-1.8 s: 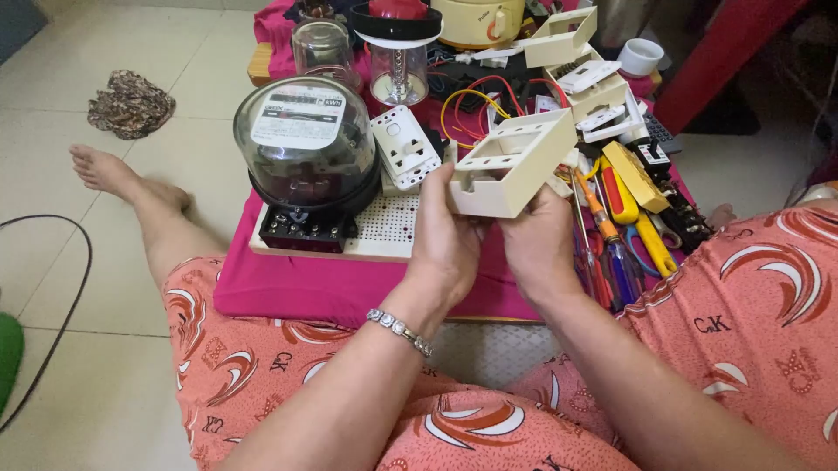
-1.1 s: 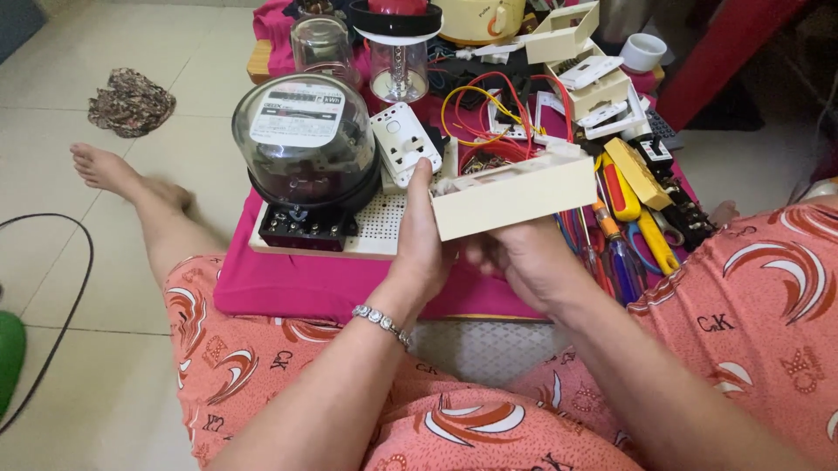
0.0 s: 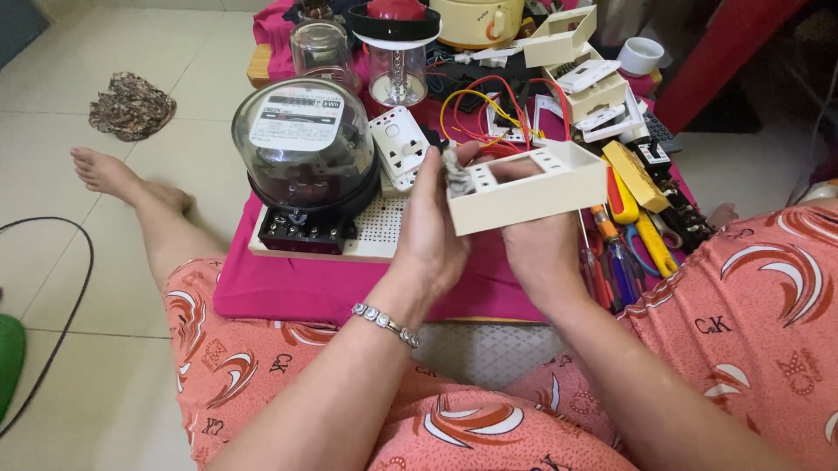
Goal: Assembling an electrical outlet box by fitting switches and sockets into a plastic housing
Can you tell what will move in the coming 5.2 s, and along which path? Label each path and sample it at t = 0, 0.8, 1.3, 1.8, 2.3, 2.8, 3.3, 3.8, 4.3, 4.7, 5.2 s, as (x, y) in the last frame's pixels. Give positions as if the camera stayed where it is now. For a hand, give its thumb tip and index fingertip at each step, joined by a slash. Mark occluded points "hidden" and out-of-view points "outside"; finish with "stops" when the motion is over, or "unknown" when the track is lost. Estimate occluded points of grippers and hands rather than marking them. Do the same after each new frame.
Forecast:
cream plastic outlet box: (526, 187) (517, 205) (526, 199) (533, 184) (508, 173) (471, 158) (425, 134) (435, 126) (406, 124) stops
small grey-white rag: (454, 173) (444, 190) (460, 195) (461, 169) (490, 215) (522, 209) (535, 243) (484, 189) (453, 167) (515, 171) (616, 154)
left hand: (423, 150)/(469, 139) (411, 151)/(464, 139) (444, 156)/(449, 137) (502, 183)/(460, 144) (490, 184)/(417, 123) (490, 195)/(448, 137) (469, 175)/(445, 155) (463, 200)/(438, 142) (457, 207)/(429, 147) (466, 211)/(459, 152) (494, 218)/(501, 180)
right hand: (489, 199)/(487, 175) (463, 216)/(466, 219) (490, 209)/(484, 212) (496, 203)/(502, 188) (494, 218)/(501, 223) (541, 183)/(528, 173) (519, 179)/(510, 198) (464, 132)/(473, 122) (441, 121)/(438, 118) (516, 126)/(509, 128) (630, 118)/(629, 102)

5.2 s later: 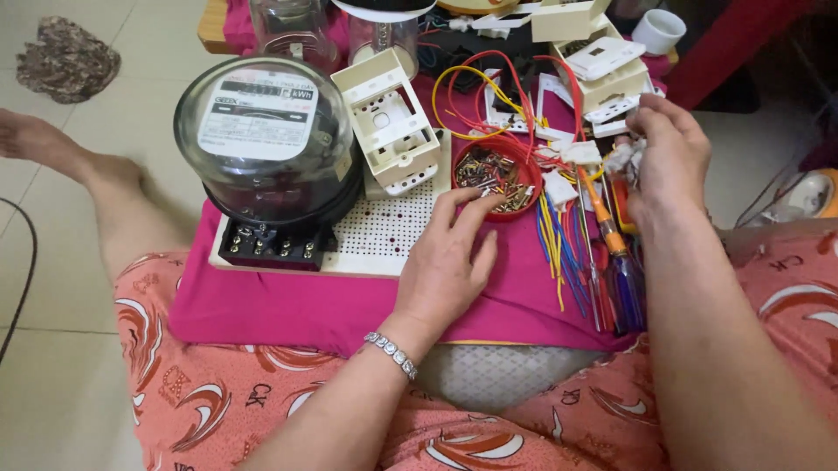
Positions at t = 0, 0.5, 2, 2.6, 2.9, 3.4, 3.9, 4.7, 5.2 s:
small grey-white rag: (625, 157) (583, 136) (529, 200) (531, 193) (534, 193) (492, 219) (509, 202) (543, 169) (503, 196)
white switch plate with one rectangular opening: (604, 58) (604, 54) (502, 217) (508, 218) (513, 224) (478, 220) (484, 216) (511, 217) (473, 207)
left hand: (488, 240)/(498, 197) (486, 238)/(494, 206) (489, 203)/(500, 210) (507, 227)/(510, 219) (507, 236)/(509, 236) (494, 237)/(500, 232) (499, 233)/(514, 231) (498, 227)/(503, 216) (486, 225)/(496, 227)
right hand: (645, 117)/(645, 96) (604, 84)/(622, 58) (538, 218)/(510, 158) (524, 204)/(518, 173) (519, 204)/(515, 176) (490, 213)/(477, 191) (495, 200)/(489, 181) (540, 183)/(539, 144) (495, 204)/(488, 178)

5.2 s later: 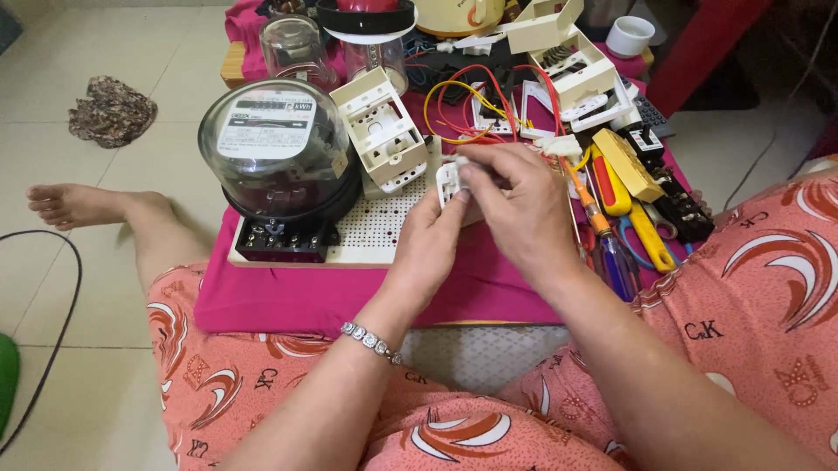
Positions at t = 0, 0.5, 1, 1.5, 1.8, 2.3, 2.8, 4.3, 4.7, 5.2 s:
small grey-white rag: (471, 166) (469, 177) (477, 170) (516, 167) (506, 157) (485, 170) (483, 176) (493, 169) (491, 168) (460, 177)
white switch plate with one rectangular opening: (453, 184) (454, 198) (456, 193) (474, 185) (488, 220) (472, 219) (479, 234) (468, 215) (465, 215) (463, 200)
left hand: (461, 195)/(474, 201) (465, 203)/(477, 204) (462, 207)/(474, 206) (456, 190)/(467, 181) (473, 197)/(480, 198) (466, 201)/(468, 185) (479, 206)/(482, 194) (463, 202)/(464, 183) (461, 203)/(463, 184) (481, 207)/(488, 213)
right hand: (466, 174)/(458, 152) (452, 180)/(449, 163) (465, 174)/(461, 159) (520, 151)/(520, 148) (488, 162)/(486, 148) (463, 175)/(462, 154) (463, 177)/(455, 160) (499, 156)/(488, 141) (482, 163)/(475, 144) (457, 165)/(446, 157)

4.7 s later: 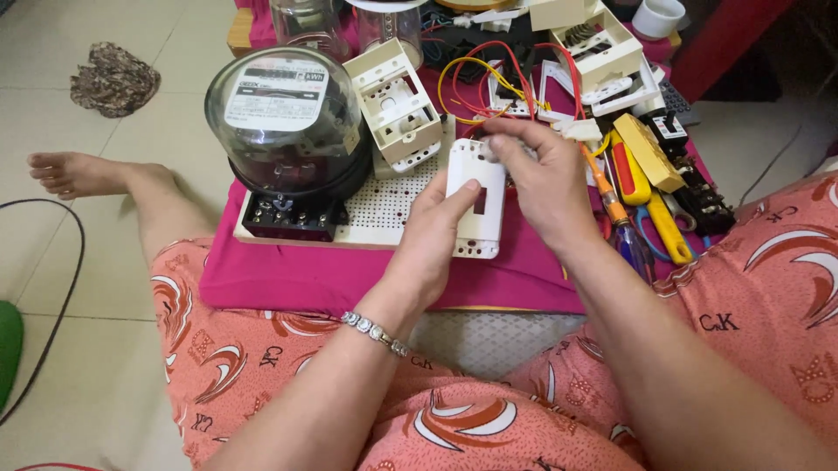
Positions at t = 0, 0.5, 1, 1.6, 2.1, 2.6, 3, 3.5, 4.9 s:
small grey-white rag: (504, 150) (471, 158) (478, 157) (492, 154) (536, 148) (516, 133) (504, 154) (511, 156) (492, 171)
white switch plate with one rectangular opening: (475, 199) (474, 183) (474, 188) (480, 181) (488, 191) (482, 184) (481, 186) (478, 183) (465, 182)
left hand: (472, 186)/(473, 167) (493, 190)/(500, 197) (486, 194)/(494, 188) (489, 191)/(488, 184) (491, 198)/(483, 180) (496, 195)/(488, 175) (498, 197)/(492, 177) (497, 193)/(496, 185) (480, 205)/(472, 179)
right hand: (495, 145)/(488, 124) (469, 146)/(458, 136) (482, 141)/(471, 149) (497, 142)/(481, 143) (543, 113)/(535, 102) (514, 155)/(505, 110) (497, 154)/(492, 136) (495, 156)/(492, 141) (480, 168)/(483, 159)

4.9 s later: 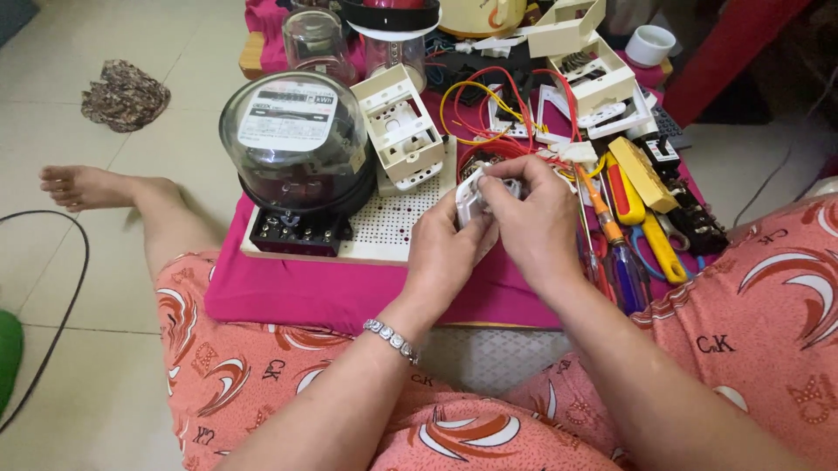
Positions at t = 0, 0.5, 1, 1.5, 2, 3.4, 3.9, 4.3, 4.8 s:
small grey-white rag: (498, 191) (500, 195) (492, 189) (493, 191) (509, 177) hidden hidden hidden (521, 146)
white switch plate with one rectangular opening: (471, 200) (470, 194) (466, 195) (467, 195) (472, 197) (466, 204) (507, 218) (510, 246) (496, 207)
left hand: (486, 223)/(478, 198) (480, 218)/(472, 192) (480, 211)/(477, 195) (478, 217)/(477, 199) (483, 221)/(477, 199) (485, 214)/(485, 209) (524, 245)/(503, 245) (496, 205)/(538, 241) (473, 173)/(517, 213)
right hand: (486, 188)/(489, 179) (500, 169)/(505, 165) (479, 187)/(481, 174) (482, 192)/(483, 179) (491, 179)/(491, 156) (470, 166)/(460, 167) (535, 141)/(521, 171) (513, 143)/(509, 189) (522, 136)/(518, 112)

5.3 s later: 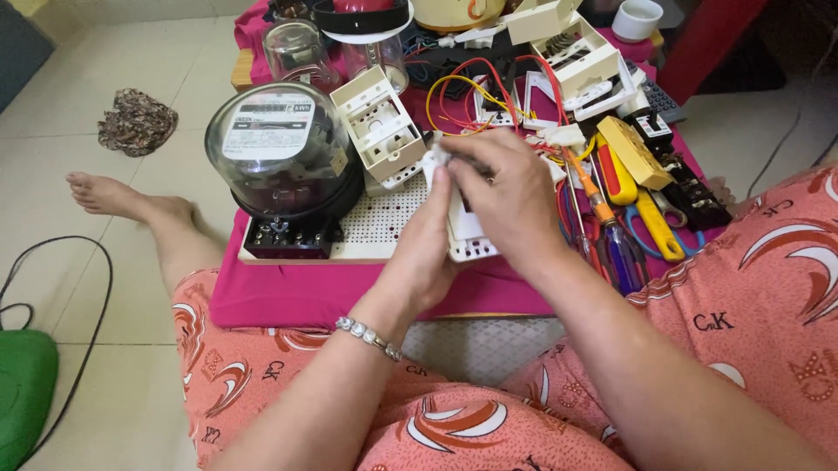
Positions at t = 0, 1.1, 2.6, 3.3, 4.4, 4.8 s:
small grey-white rag: (452, 154) (480, 167) (481, 181) (462, 208) (458, 203) (457, 216)
white switch plate with one rectangular opening: (461, 209) (456, 203) (443, 184) (400, 154) (407, 151) (413, 152)
left hand: (435, 162)/(473, 177) (451, 174)/(475, 206) (412, 150)/(463, 167) (356, 127)/(401, 120) (366, 128)/(412, 118) (370, 124)/(417, 118)
right hand: (453, 168)/(443, 146) (467, 168)/(464, 148) (466, 166)/(466, 151) (445, 199)/(445, 189) (445, 197)/(447, 189) (441, 186)/(435, 184)

